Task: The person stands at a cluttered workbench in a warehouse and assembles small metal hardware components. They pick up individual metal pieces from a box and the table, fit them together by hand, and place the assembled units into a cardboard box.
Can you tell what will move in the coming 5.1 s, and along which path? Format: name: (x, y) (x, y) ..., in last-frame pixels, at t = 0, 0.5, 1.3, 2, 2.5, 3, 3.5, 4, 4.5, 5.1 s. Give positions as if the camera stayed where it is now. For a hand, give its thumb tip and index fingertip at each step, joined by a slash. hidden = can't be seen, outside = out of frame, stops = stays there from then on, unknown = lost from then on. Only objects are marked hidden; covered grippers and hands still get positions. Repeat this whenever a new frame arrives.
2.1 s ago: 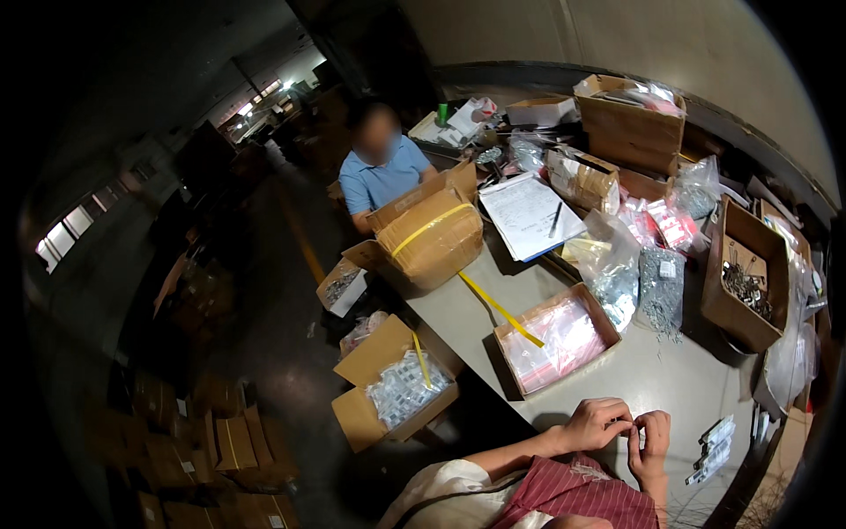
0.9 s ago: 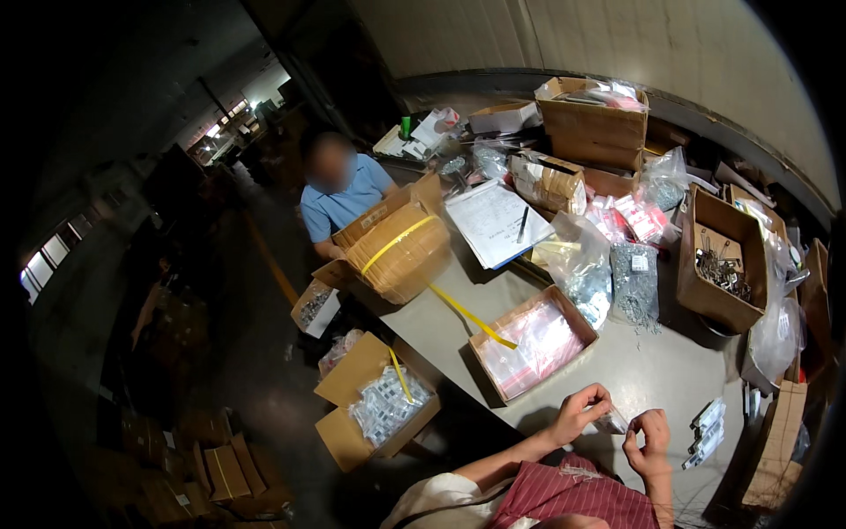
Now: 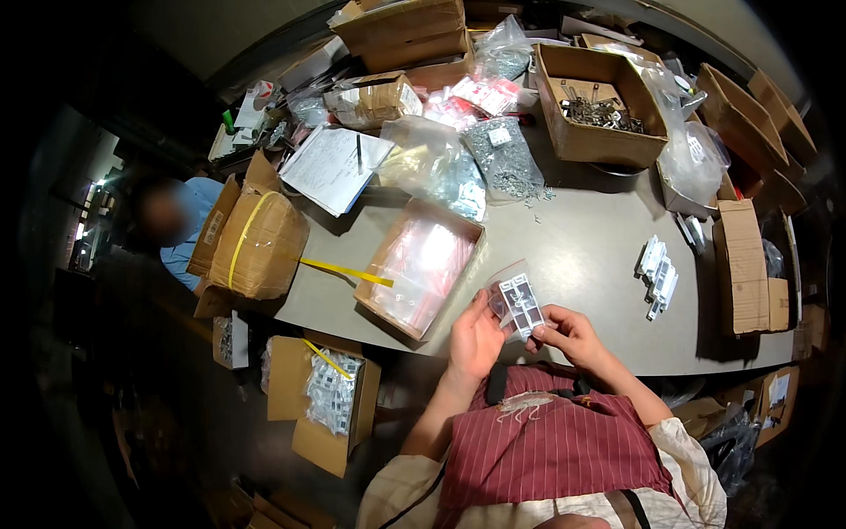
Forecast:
clear zip bag of hinges: (517, 303) (474, 328) (318, 392) hidden hidden hidden hidden hidden hidden hidden
small clear zip bag: hidden hidden hidden hidden hidden (464, 279) (543, 294) (525, 323) (520, 302) (505, 284)
left hand: (484, 295)/(500, 289) (467, 342)/(469, 316) (321, 400)/(323, 390) (426, 285)/(421, 290) (422, 290)/(414, 293) (449, 269)/(454, 276) (539, 284)/(537, 277) (521, 292)/(514, 297) (525, 307)/(521, 288) (512, 287)/(505, 269)
right hand: (538, 329)/(528, 325) (489, 352)/(486, 342) (494, 342)/(488, 326) (470, 346)/(458, 333) (458, 298)/(449, 291) (478, 284)/(475, 268) (547, 271)/(543, 260) (536, 320)/(533, 302) (553, 320)/(534, 302) (546, 205)/(553, 184)

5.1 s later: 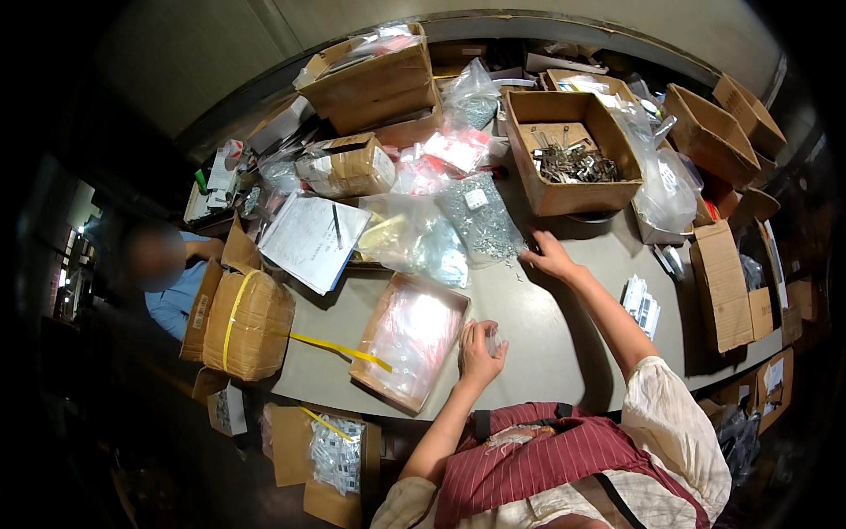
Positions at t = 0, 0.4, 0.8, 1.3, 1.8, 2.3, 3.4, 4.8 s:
small clear zip bag: (492, 343) (496, 345) (500, 347) (513, 367) (511, 367) (511, 365) (527, 357) (521, 358)
bunch of small screws: (527, 257) (531, 282) (535, 312) stops
left hand: (499, 343)/(490, 328) (510, 351)/(495, 324) (506, 350)/(501, 331) (510, 371)/(515, 357) (512, 368)/(512, 356) (513, 367)/(513, 356) (533, 362)/(534, 350) (533, 364)/(531, 352)
right hand: (524, 258)/(527, 235) (512, 337)/(513, 299) (534, 371)/(529, 342) (540, 373)/(524, 364) (559, 329)/(549, 323) (544, 338)/(545, 330) (553, 346)/(552, 342) (572, 363)/(585, 348)

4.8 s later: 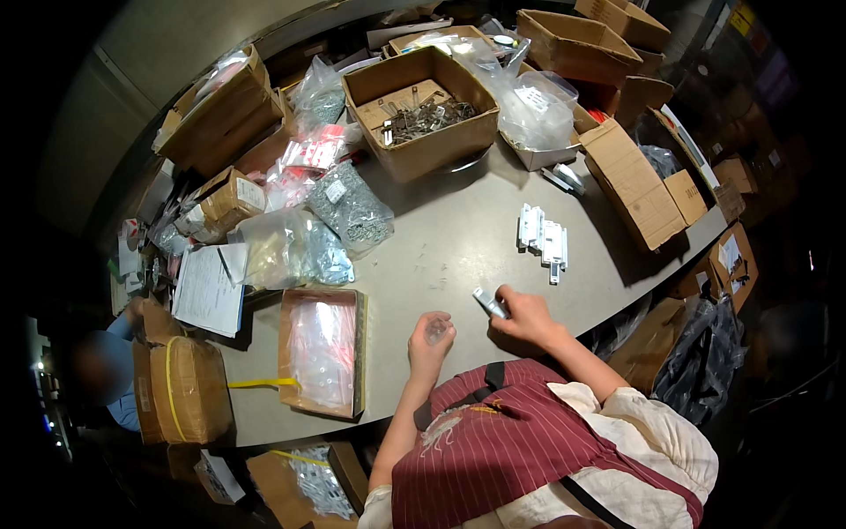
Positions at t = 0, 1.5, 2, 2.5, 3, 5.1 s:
small clear zip bag: (438, 328) (470, 342) (464, 338) (468, 337) (451, 331) (435, 331)
white metal hinge: (489, 303) (479, 315) (479, 310) (476, 307) (471, 332) hidden
white metal hinge: hidden (488, 304) (482, 299) (479, 295) (471, 322) hidden
left hand: (453, 330)/(446, 319) (468, 335)/(477, 315) (463, 331)/(466, 310) (462, 333)/(468, 308) (452, 333)/(449, 319) (428, 326)/(426, 324)
right hand: (496, 315)/(505, 296) (487, 316)/(493, 308) (495, 323)/(493, 304) (498, 317)/(491, 296) (495, 335)/(485, 320) (443, 328)/(439, 316)

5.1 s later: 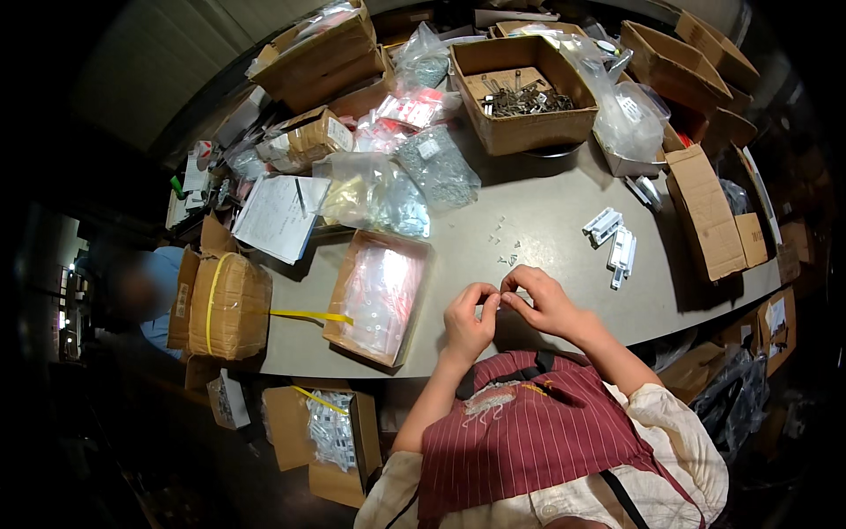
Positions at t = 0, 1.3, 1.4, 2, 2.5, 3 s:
small clear zip bag: (498, 302) (337, 416) (338, 409) (314, 426) hidden hidden
empty clear zip bag: hidden (407, 293) (406, 292) (402, 274) (420, 276) (416, 295)
left hand: (493, 295)/(491, 293) (300, 409)/(304, 405) (303, 404)/(305, 401) (302, 432)/(303, 427) (298, 446)/(295, 443) (426, 326)/(396, 296)
right hand: (507, 300)/(506, 287) (406, 287)/(406, 278) (408, 285)/(406, 277) (399, 271)/(399, 269) (413, 275)/(415, 273) (413, 292)/(412, 289)

